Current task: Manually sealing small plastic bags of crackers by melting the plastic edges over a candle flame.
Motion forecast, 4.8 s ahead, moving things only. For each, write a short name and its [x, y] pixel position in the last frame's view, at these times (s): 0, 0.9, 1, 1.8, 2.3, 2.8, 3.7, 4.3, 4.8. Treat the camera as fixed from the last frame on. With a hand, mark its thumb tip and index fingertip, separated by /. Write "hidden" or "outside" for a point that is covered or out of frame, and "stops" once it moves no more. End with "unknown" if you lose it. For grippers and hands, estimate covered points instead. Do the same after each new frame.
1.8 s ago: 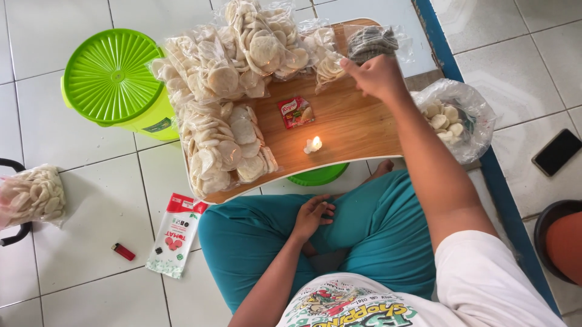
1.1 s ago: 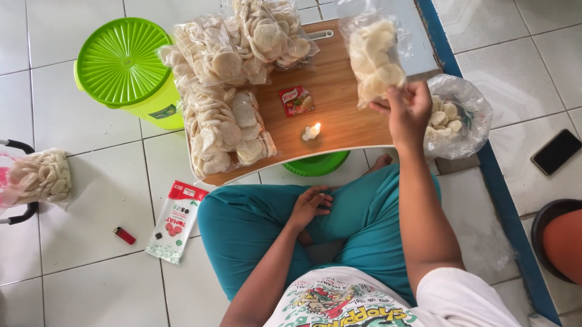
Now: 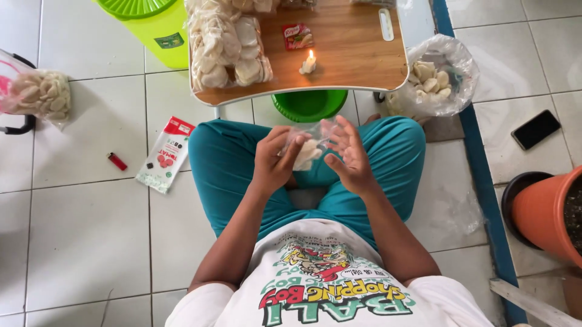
small clear bag of white crackers: [306, 150] [306, 157] [305, 153] [306, 147] [307, 142] [300, 154] [312, 72] stops
left hand: [299, 135]/[308, 135] [292, 148]/[299, 149] [292, 148]/[300, 146] [296, 148]/[298, 141] [295, 138]/[295, 141] [281, 130]/[287, 137] [289, 52]/[292, 73] [298, 50]/[302, 61] [292, 50]/[297, 60]
right hand: [324, 154]/[339, 119] [323, 150]/[317, 148] [321, 152]/[317, 146] [319, 144]/[316, 140] [322, 138]/[318, 139] [304, 145]/[306, 136] [326, 52]/[325, 52] [331, 53]/[330, 60] [335, 53]/[330, 58]

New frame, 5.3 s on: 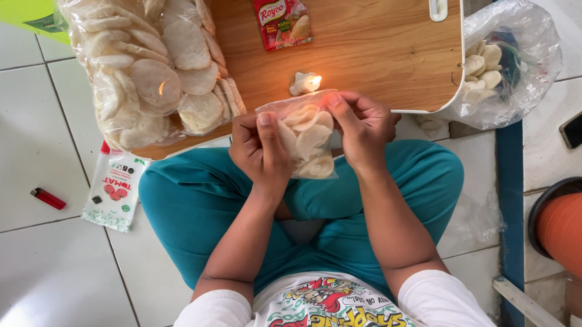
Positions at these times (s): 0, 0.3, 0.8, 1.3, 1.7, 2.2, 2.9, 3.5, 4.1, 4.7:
small clear bag of white crackers: [306, 136] [295, 139] [294, 141] [300, 140] [303, 138] [308, 137] [313, 134] [321, 134] [325, 134] [332, 134]
left hand: [257, 115]/[269, 123] [243, 122]/[257, 131] [241, 120]/[252, 133] [246, 118]/[258, 131] [253, 112]/[266, 127] [257, 111]/[269, 125] [262, 108]/[277, 122] [271, 103]/[285, 119] [276, 102]/[291, 117] [282, 100]/[295, 118]
right hand: [332, 96]/[327, 100] [316, 95]/[314, 106] [310, 92]/[307, 105] [317, 91]/[315, 105] [324, 88]/[322, 100] [331, 88]/[327, 101] [336, 86]/[333, 96] [346, 86]/[341, 97] [352, 87]/[346, 98] [361, 87]/[357, 96]

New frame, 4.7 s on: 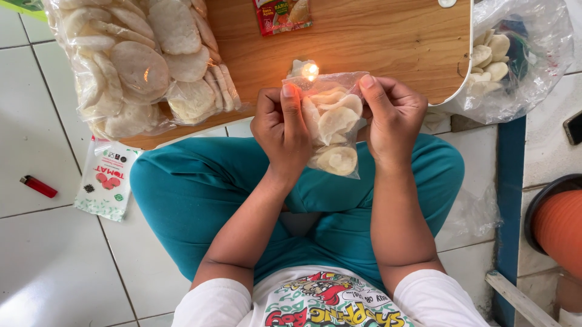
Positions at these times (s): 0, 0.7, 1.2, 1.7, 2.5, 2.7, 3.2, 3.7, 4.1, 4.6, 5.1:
small clear bag of white crackers: [333, 124] [328, 122] [335, 125] [348, 128] [346, 129] [331, 132] [330, 249] outside outside outside outside
left hand: [282, 87]/[295, 107] [275, 88]/[291, 103] [282, 88]/[298, 106] [302, 85]/[315, 103] [299, 83]/[313, 101] [280, 94]/[295, 109] [288, 252]/[298, 223] outside outside outside outside
right hand: [365, 75]/[361, 84] [359, 71]/[355, 81] [367, 76]/[363, 85] [387, 82]/[382, 89] [386, 84]/[380, 91] [370, 85]/[363, 95] [358, 247]/[357, 210] outside outside outside outside

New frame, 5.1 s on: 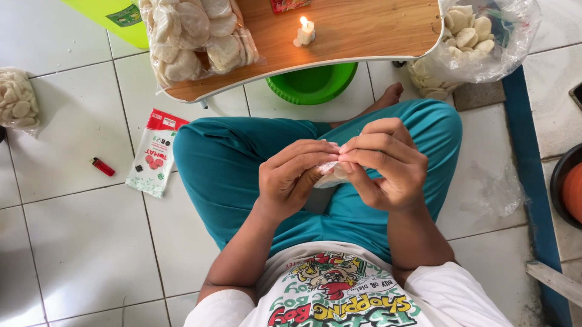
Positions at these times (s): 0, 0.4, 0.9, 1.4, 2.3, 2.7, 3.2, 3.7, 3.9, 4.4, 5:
small clear bag of white crackers: [331, 172] [326, 179] [307, 202] [299, 228] [301, 220] [303, 221] [302, 226] [308, 227] [308, 229] [314, 192] [446, 10]
left hand: [332, 164]/[339, 155] [330, 164]/[338, 156] [313, 181]/[299, 155] [318, 205]/[306, 217] [305, 192]/[306, 204] [306, 190]/[307, 202] [321, 220]/[308, 217] [318, 208]/[312, 216] [320, 204]/[312, 215] [329, 186]/[320, 182] [320, 135]/[329, 133]
right hand: [344, 156]/[340, 155] [333, 158]/[331, 157] [311, 174]/[307, 170] [310, 183]/[315, 199] [311, 187]/[320, 196] [311, 186]/[321, 195] [312, 185]/[315, 195] [313, 188]/[320, 200] [311, 189]/[319, 199] [324, 165]/[333, 163] outside

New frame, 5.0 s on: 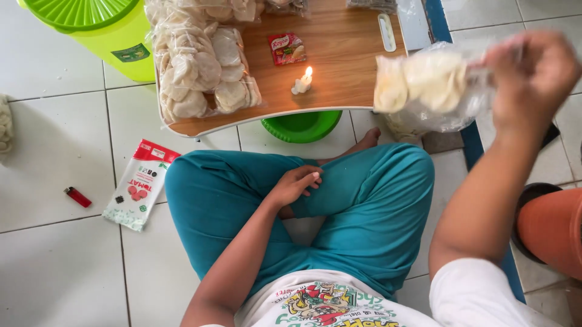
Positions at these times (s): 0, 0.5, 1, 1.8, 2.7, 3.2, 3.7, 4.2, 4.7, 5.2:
small clear bag of white crackers: [427, 82] [382, 22] [378, 18] [378, 23] stops
small clear bag of white crackers: outside outside outside outside outside [295, 148] [290, 203] [295, 224] [293, 225] [305, 203]
left hand: [316, 174]/[323, 172] [316, 168]/[320, 166] [314, 155]/[318, 155] [308, 155]/[315, 154] [305, 156]/[313, 155] [295, 161]/[308, 156] [279, 183]/[288, 175] [309, 202]/[312, 202] [302, 196]/[306, 198] [297, 180]/[300, 182]
right hand: [488, 44]/[501, 52] [395, 28]/[433, 2] [384, 26]/[401, 1] outside outside [331, 192]/[349, 156] [308, 227]/[312, 205] [317, 206]/[314, 194] [317, 203]/[317, 200] [327, 180]/[330, 180]

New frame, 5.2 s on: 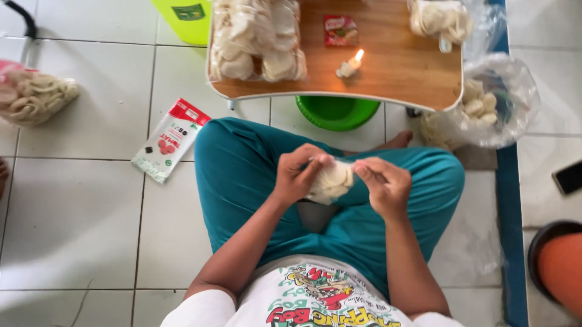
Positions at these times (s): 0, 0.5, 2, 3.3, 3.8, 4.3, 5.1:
small clear bag of white crackers: [331, 180] [341, 153] [332, 138] [371, 100] [367, 88] [367, 82] [355, 86]
left hand: [327, 157]/[329, 160] [337, 106]/[345, 107] [332, 113]/[334, 115] [360, 67]/[367, 81] [356, 55]/[359, 71] [355, 53]/[361, 63] [336, 56]/[341, 64]
right hand: [355, 164]/[358, 165] [373, 124]/[378, 123] [358, 120]/[358, 123] [393, 72]/[382, 75] [393, 68]/[384, 71] [390, 64]/[387, 66] [378, 61]/[375, 62]

